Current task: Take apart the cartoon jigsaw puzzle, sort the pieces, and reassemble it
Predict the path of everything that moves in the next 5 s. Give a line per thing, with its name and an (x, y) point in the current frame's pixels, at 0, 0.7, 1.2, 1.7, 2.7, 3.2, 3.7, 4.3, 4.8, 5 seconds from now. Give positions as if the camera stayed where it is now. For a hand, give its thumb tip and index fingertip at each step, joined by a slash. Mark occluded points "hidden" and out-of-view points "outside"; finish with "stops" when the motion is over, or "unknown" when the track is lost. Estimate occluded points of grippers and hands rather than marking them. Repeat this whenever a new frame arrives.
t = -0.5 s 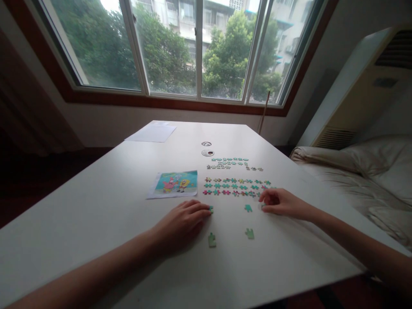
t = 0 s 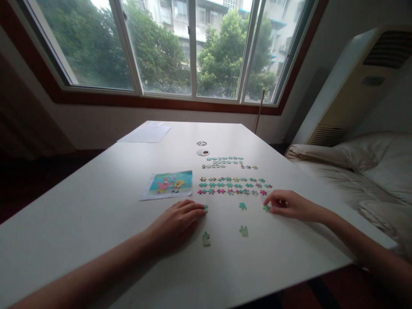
teal-green edge puzzle piece: (236, 162) (236, 162) (235, 162) (265, 217) (266, 222) (220, 208) (210, 208) stops
right hand: (270, 208)/(266, 206) (248, 170)/(247, 170) (235, 164)/(236, 163) (268, 219)/(267, 216) (268, 227)/(265, 220) (223, 212)/(222, 206) (209, 214)/(210, 207) (216, 203)/(213, 199) (226, 161)/(225, 160) (222, 163)/(222, 161)

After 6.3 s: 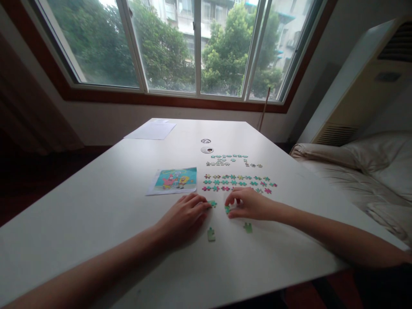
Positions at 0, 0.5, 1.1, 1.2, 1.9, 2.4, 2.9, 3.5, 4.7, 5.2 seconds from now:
green edge puzzle piece: (228, 209) (234, 208) (273, 202) stops
green edge puzzle piece: (245, 160) (245, 160) (245, 160) (245, 160) (245, 160) (243, 163) (272, 213) (274, 215) (216, 204) (214, 203)
right hand: (229, 217)/(228, 208) (237, 211)/(238, 205) (275, 202)/(274, 199) (275, 193)/(273, 191) (244, 160)/(247, 160) (246, 164)/(243, 164) (276, 207)/(269, 210) (279, 220)/(271, 212) (219, 209)/(219, 202) (216, 207)/(215, 202)

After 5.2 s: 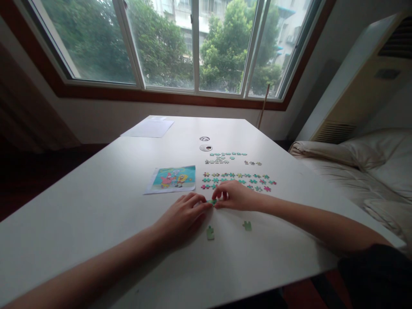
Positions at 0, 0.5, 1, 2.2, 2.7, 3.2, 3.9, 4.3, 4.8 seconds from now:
light green edge puzzle piece: hidden hidden (266, 202) (222, 203) (212, 199) stops
green patterned puzzle piece: hidden hidden (219, 157) (219, 157) (219, 157) (216, 157) (215, 171) (217, 200) (217, 200)
right hand: (216, 207)/(214, 202) (219, 205)/(219, 198) (271, 208)/(267, 200) (225, 203)/(223, 203) (230, 157)/(229, 158) (215, 158)/(219, 157) (218, 172)/(215, 171) (220, 202)/(220, 198) (220, 201)/(220, 200)

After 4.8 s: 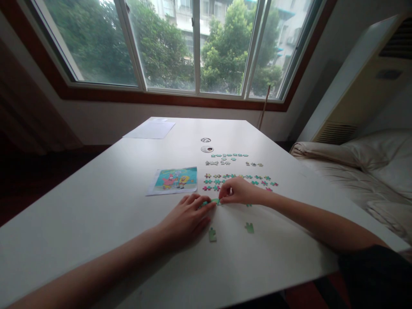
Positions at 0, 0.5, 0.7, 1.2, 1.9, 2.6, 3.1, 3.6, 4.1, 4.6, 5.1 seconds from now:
green edge puzzle piece: (275, 203) (275, 203) (275, 203) (275, 203) (275, 203) (276, 203) (277, 202) (249, 197) (230, 200) (229, 201) (225, 200)
green patterned puzzle piece: (224, 159) (224, 159) (224, 158) (223, 159) (222, 202) (222, 201) (226, 201) (226, 201) hidden hidden hidden
left hand: (208, 218)/(218, 206) (208, 217)/(217, 206) (207, 215)/(216, 204) (206, 215)/(215, 206) (208, 216)/(216, 207) (208, 216)/(216, 206) (208, 215)/(215, 206) (214, 214)/(223, 206) (219, 212)/(228, 205) (219, 212)/(227, 205) (217, 211)/(223, 205)
right hand: (223, 202)/(222, 201) (229, 159)/(229, 160) (225, 158)/(226, 158) (222, 162)/(223, 160) (224, 204)/(222, 201) (226, 198)/(225, 199) (279, 208)/(276, 202) (248, 202)/(249, 199) (228, 200)/(231, 198) (228, 197)/(231, 196) (235, 160)/(231, 158)

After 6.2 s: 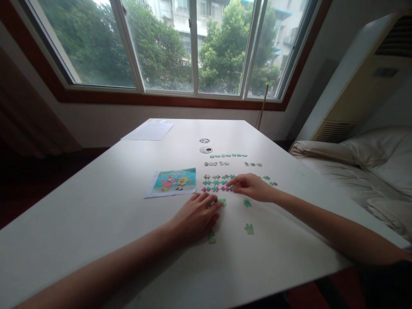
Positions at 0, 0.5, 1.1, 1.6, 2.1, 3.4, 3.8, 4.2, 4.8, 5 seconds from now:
teal edge puzzle piece: (230, 187) (230, 200) stops
teal edge puzzle piece: (223, 155) (223, 155) (223, 155) (223, 155) (223, 153) (236, 203) stops
left hand: (216, 215)/(224, 207) (218, 216)/(225, 208) (218, 216)/(226, 207) (216, 215)/(223, 207) (215, 213)/(222, 206) (219, 216)/(230, 207) (219, 217)/(229, 208) (212, 207)/(219, 201) (191, 206)/(199, 207) (191, 206)/(199, 206)
right hand: (232, 190)/(228, 188) (231, 200)/(229, 198) (227, 201)/(230, 200) (226, 154)/(224, 153) (224, 156)/(223, 152) (236, 202)/(237, 200) (236, 201)/(236, 201) (253, 208)/(249, 200) (241, 200)/(241, 200) (241, 199)/(240, 200)

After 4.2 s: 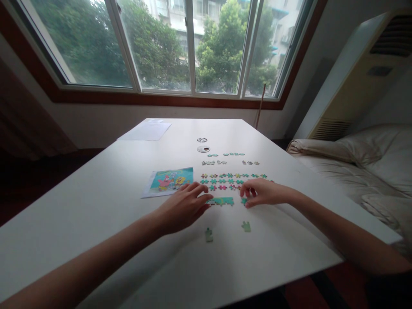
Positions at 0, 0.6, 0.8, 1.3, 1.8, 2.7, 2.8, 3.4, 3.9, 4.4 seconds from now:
light green edge puzzle piece: hidden (207, 201) (207, 201) (209, 202) (214, 200) stops
teal-green edge puzzle piece: hidden (197, 202) (197, 202) (199, 203) (205, 201) stops
green edge puzzle piece: (220, 201) (220, 201) (220, 201) (224, 201) (230, 199) stops
green edge puzzle piece: hidden (202, 201) (202, 201) (204, 203) (209, 200) stops
green patterned puzzle piece: hidden (211, 201) (211, 201) (214, 202) (219, 200) stops
green patterned puzzle piece: (215, 202) (215, 202) (215, 202) (219, 201) (225, 200) stops
teal edge puzzle piece: (226, 201) (226, 201) (226, 201) (230, 200) (235, 199) stops
teal edge puzzle piece: (231, 202) (231, 202) (231, 202) (234, 200) (239, 198) (243, 198) stops
teal corner puzzle piece: (245, 202) (236, 200) (236, 199) (238, 199) (244, 198) (248, 197) stops
turquoise puzzle piece: (242, 154) (242, 154) (242, 154) (242, 154) (242, 154) (242, 154) (242, 154) (242, 153) (224, 225) (225, 224)
left hand: (207, 205)/(214, 199) (185, 205)/(194, 205) (186, 205)/(194, 205) (187, 211)/(198, 205) (189, 211)/(203, 205) (194, 253)/(212, 245) (194, 254)/(212, 242) stops
right hand: (248, 206)/(244, 198) (236, 198)/(236, 199) (236, 198)/(235, 198) (243, 198)/(239, 198) (248, 199)/(245, 199) (254, 174)/(250, 174) (252, 160)/(247, 160) (243, 155)/(243, 154) (231, 229)/(227, 225) (243, 160)/(241, 160)

